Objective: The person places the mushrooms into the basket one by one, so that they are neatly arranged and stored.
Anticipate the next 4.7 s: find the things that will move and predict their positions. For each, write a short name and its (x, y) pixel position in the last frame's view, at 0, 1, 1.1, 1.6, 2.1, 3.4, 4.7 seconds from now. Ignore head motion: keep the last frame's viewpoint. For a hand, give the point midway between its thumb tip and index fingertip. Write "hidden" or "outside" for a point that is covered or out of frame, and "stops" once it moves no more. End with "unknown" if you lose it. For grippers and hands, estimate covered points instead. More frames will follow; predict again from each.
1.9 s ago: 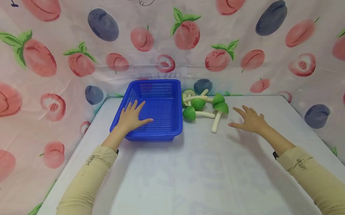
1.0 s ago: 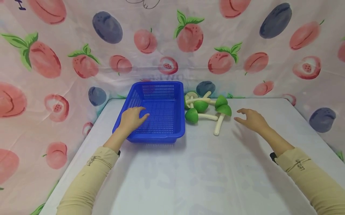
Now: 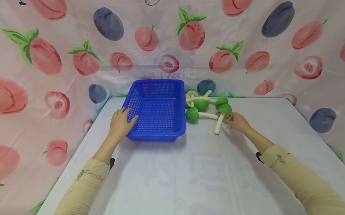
green-capped toy mushroom with white stem: (222, 116) (222, 117) (222, 117) (223, 117) (225, 117) (221, 105) (185, 87)
right hand: (225, 121) (221, 124) (221, 125) (221, 124) (223, 125) (220, 113) (189, 97)

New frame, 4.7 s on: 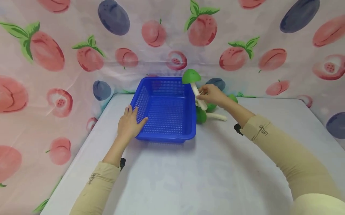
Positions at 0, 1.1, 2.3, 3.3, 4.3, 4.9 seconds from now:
green-capped toy mushroom with white stem: (194, 86) (161, 79) (160, 94) (162, 96) stops
right hand: (198, 96) (169, 84) (169, 96) (169, 96) unknown

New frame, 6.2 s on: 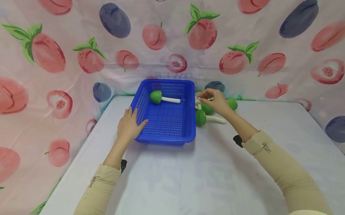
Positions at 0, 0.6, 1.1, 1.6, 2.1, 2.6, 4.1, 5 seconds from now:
green-capped toy mushroom with white stem: (208, 118) (208, 118) (208, 118) (202, 117) (201, 118) (202, 117) (208, 104) (212, 99)
right hand: (200, 98) (202, 112) (200, 112) (197, 117) (197, 119) (200, 118) (209, 103) (212, 98)

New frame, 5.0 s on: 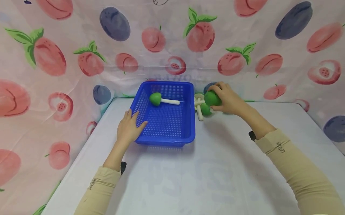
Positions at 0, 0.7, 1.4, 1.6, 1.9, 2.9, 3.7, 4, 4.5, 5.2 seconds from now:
green-capped toy mushroom with white stem: (210, 99) (209, 91) (196, 89) (193, 88) (185, 91) (173, 100) stops
right hand: (211, 99) (209, 91) (199, 90) (196, 89) (188, 92) (176, 99) (177, 101) (178, 101) (178, 99) (180, 96)

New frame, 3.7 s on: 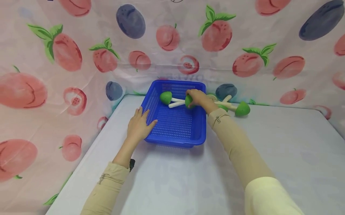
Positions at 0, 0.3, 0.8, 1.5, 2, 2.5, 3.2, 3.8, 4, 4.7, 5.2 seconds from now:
right hand: (188, 101) (189, 101) (189, 99) (191, 96) (191, 95) (195, 89) (204, 89) (218, 97) (220, 99) (214, 103) (217, 105)

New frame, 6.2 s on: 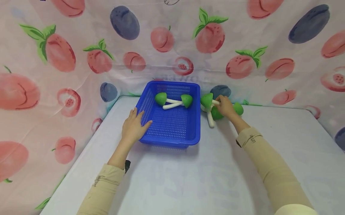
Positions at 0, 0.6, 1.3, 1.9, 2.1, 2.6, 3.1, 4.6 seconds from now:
green-capped toy mushroom with white stem: (211, 102) (214, 98) (211, 90) (202, 85) (198, 84) (186, 80) (175, 76) (161, 87)
right hand: (215, 103) (218, 99) (214, 92) (206, 88) (202, 86) (192, 83) (180, 79) (164, 88)

